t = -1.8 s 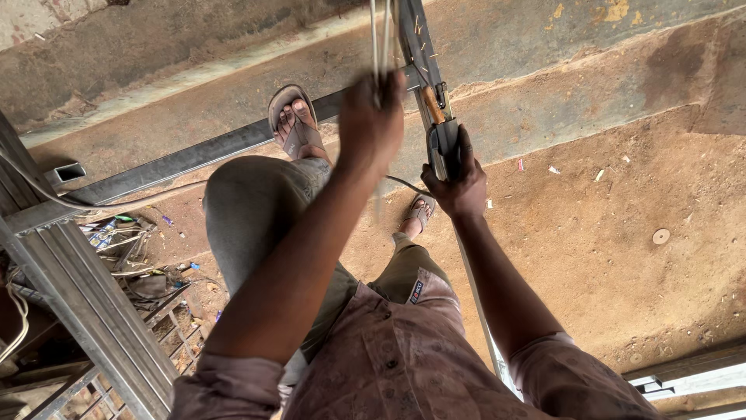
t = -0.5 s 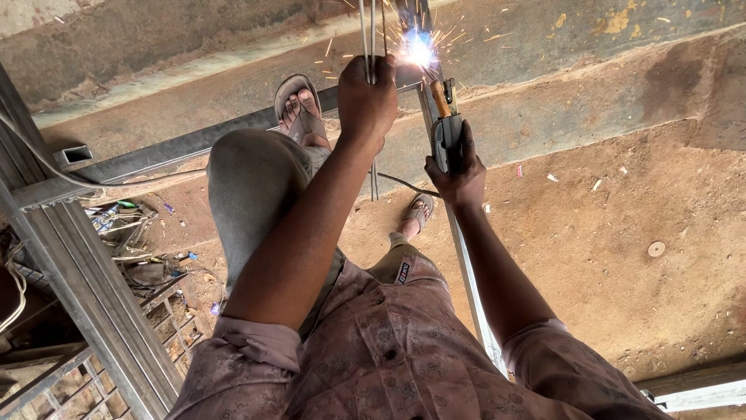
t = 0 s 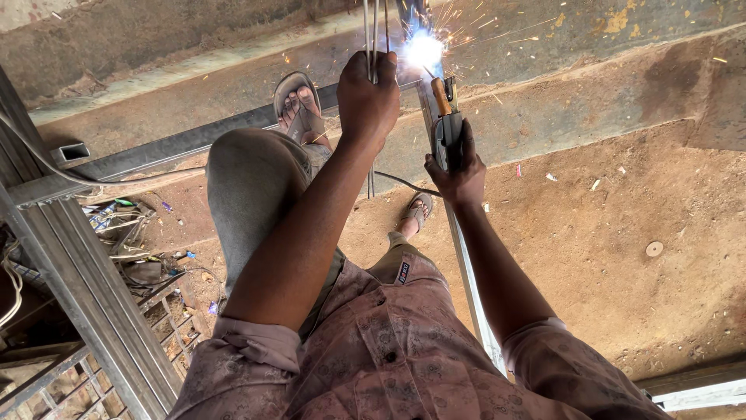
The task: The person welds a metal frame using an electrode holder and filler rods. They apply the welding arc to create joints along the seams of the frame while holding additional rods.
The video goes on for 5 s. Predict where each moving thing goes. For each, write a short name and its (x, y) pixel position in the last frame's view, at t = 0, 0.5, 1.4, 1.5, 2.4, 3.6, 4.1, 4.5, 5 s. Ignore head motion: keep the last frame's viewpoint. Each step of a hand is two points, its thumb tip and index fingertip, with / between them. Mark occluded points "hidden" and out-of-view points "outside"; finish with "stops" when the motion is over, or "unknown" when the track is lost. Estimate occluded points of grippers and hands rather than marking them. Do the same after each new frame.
bunch of thin welding rods: (373, 70) (379, 75) (380, 69) (381, 69) (384, 69) stops
left hand: (390, 56)/(385, 70) (398, 60)/(390, 77) (398, 55)/(391, 72) (399, 54)/(392, 71) (397, 55)/(396, 67) (404, 57)/(398, 71) stops

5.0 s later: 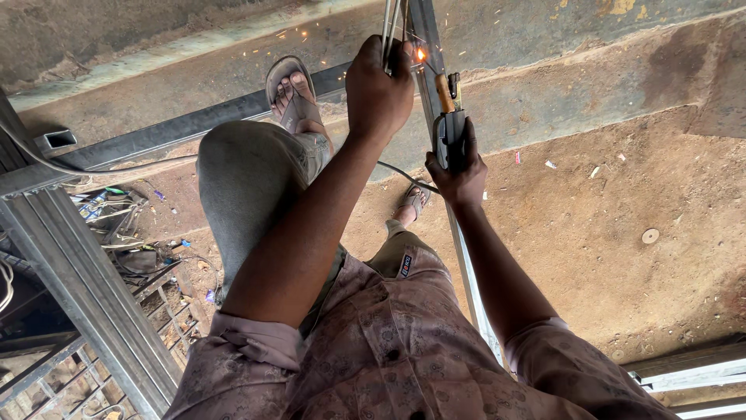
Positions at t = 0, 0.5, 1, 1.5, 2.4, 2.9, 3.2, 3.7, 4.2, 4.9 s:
black and orange electrode holder: (450, 125) (449, 125) (448, 125) (446, 128) (435, 140) (435, 141) (432, 141) (431, 146) (435, 141) (438, 141)
bunch of thin welding rods: (387, 57) (382, 57) (381, 57) (382, 56) (374, 50) stops
left hand: (406, 44)/(396, 63) (402, 41)/(394, 57) (401, 39)/(392, 54) (402, 40)/(393, 58) (394, 30)/(385, 48) (392, 26)/(383, 40) (391, 26)/(389, 41) (388, 28)/(385, 37) (384, 35)/(383, 47) (386, 34)/(383, 44)
right hand: (429, 154)/(470, 118) (428, 157)/(471, 118) (428, 158)/(470, 118) (429, 158)/(469, 119) (423, 174)/(455, 129) (443, 173)/(444, 128) (440, 170)/(441, 129) (441, 174)/(439, 135) (446, 171)/(444, 129) (449, 169)/(448, 127)

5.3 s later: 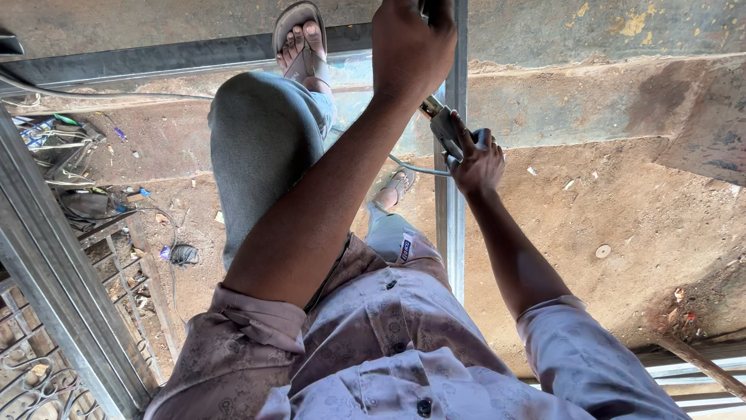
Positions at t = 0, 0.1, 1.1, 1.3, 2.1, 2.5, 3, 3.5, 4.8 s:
black and orange electrode holder: (444, 126) (442, 128) (445, 130) (445, 130) (433, 141) (413, 178) (302, 188) (27, 176) outside
bunch of thin welding rods: (423, 9) (423, 9) (424, 12) (424, 12) (338, 85) (170, 236) (154, 284) (86, 292) outside
left hand: outside/(434, 13) outside/(434, 13) outside/(438, 14) outside/(439, 14) (360, 65)/(357, 65) (187, 226)/(195, 226) (160, 274)/(170, 282) (90, 284)/(101, 285) outside
right hand: (447, 158)/(456, 115) (444, 159)/(455, 114) (445, 155)/(458, 115) (445, 157)/(458, 115) (434, 166)/(447, 130) (412, 204)/(426, 164) (310, 216)/(306, 170) (74, 209)/(18, 162) outside

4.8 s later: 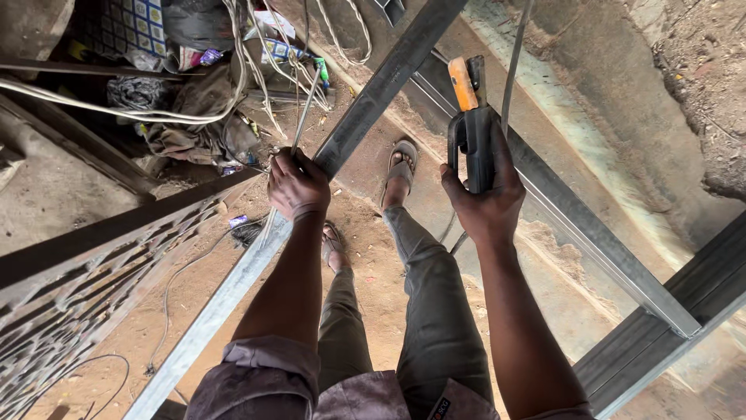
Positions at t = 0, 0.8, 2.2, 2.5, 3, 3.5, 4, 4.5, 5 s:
right hand: (445, 169)/(495, 119) (441, 164)/(490, 114) (441, 168)/(492, 126) (436, 170)/(489, 126) (443, 169)/(494, 126) (442, 165)/(490, 124) (444, 166)/(493, 123) (438, 166)/(489, 123) (434, 170)/(485, 130)

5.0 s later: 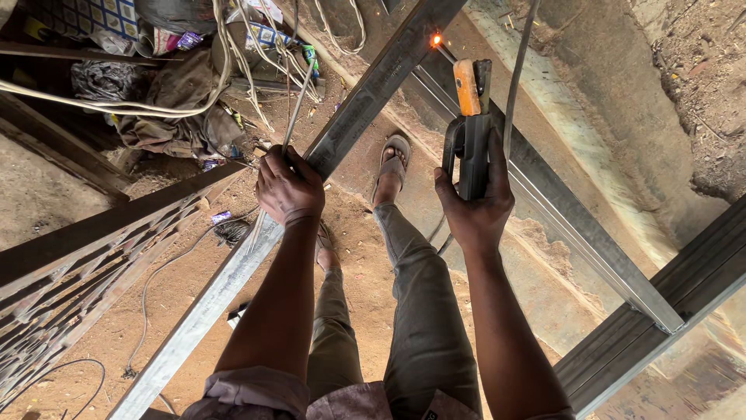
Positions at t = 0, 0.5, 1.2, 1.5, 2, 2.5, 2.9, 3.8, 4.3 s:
black and orange electrode holder: (472, 131) (470, 132) (467, 136) (468, 136) (484, 150) (464, 149) (433, 142) (423, 138) (420, 143)
bunch of thin welding rods: (286, 148) (287, 149) (287, 150) (286, 150) (285, 144) (378, 163) (374, 173) stops
left hand: (288, 149)/(281, 148) (290, 149)/(283, 151) (289, 149)/(283, 149) (289, 149)/(283, 149) (287, 145)/(281, 147) (389, 161)/(391, 167) (383, 165)/(386, 173) stops
right hand: (439, 173)/(495, 131) (438, 172)/(493, 129) (433, 175)/(489, 135) (434, 176)/(489, 136) (449, 192)/(509, 151) (430, 193)/(490, 148) (403, 183)/(461, 143) (393, 177)/(452, 135) (393, 180)/(448, 142)

